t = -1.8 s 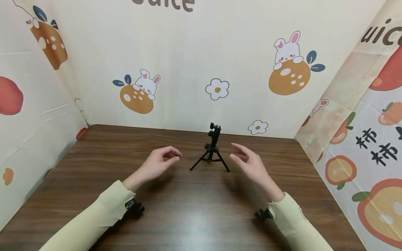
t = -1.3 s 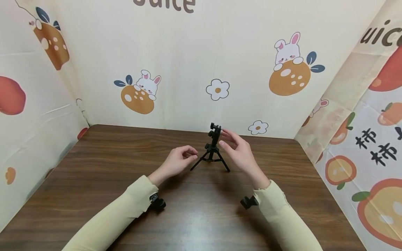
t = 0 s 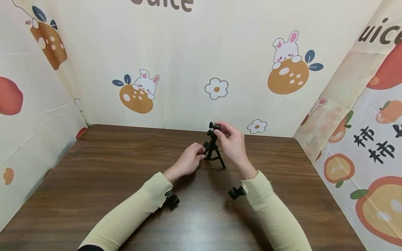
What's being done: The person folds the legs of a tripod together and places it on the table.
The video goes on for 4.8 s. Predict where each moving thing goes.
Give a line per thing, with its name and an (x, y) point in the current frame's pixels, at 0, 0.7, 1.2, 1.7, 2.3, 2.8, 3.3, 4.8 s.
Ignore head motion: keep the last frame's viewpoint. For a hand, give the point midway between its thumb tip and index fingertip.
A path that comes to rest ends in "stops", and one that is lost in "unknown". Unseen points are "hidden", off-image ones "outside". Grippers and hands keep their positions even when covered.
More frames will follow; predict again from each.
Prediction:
right hand: (214, 127) (213, 128) (213, 127) (212, 127) (212, 127) (211, 128) (211, 129) (209, 164)

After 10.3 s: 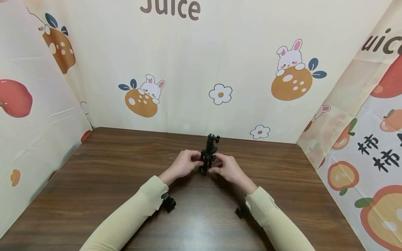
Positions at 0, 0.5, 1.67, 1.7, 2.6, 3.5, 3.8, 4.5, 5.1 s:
left hand: (204, 163) (202, 165) (204, 165) (204, 165) (204, 167) (204, 171) (204, 170) (199, 168) (192, 160)
right hand: (208, 165) (212, 168) (205, 169) (205, 169) (206, 166) (209, 144) (211, 143) (222, 144) (226, 157)

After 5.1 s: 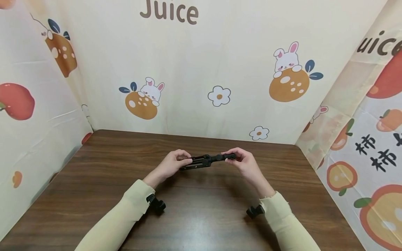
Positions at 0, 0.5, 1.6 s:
small black tripod: (206, 161) (207, 160) (201, 169)
left hand: (191, 161) (188, 160) (184, 167)
right hand: (225, 158) (227, 160) (221, 169)

